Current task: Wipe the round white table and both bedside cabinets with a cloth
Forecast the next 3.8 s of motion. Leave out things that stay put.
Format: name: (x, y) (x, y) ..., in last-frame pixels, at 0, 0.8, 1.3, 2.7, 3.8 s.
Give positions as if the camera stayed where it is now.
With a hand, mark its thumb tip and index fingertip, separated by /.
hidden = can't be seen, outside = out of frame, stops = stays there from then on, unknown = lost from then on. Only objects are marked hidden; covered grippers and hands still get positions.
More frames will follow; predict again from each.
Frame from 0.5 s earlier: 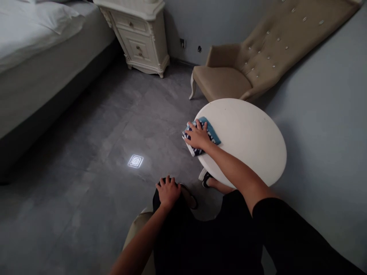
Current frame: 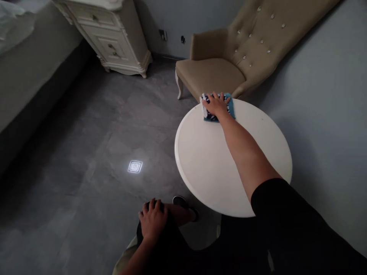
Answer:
blue and white houndstooth cloth: (218, 107) (281, 167) (262, 192) (251, 165) (251, 168)
left hand: (163, 206)/(160, 200) (168, 209)/(164, 203) (176, 220)/(170, 205) (159, 259)/(159, 260) (152, 272)/outside
right hand: (202, 100)/(207, 95) (270, 155)/(275, 147) (251, 186)/(251, 169) (238, 179)/(236, 166) (238, 179)/(240, 171)

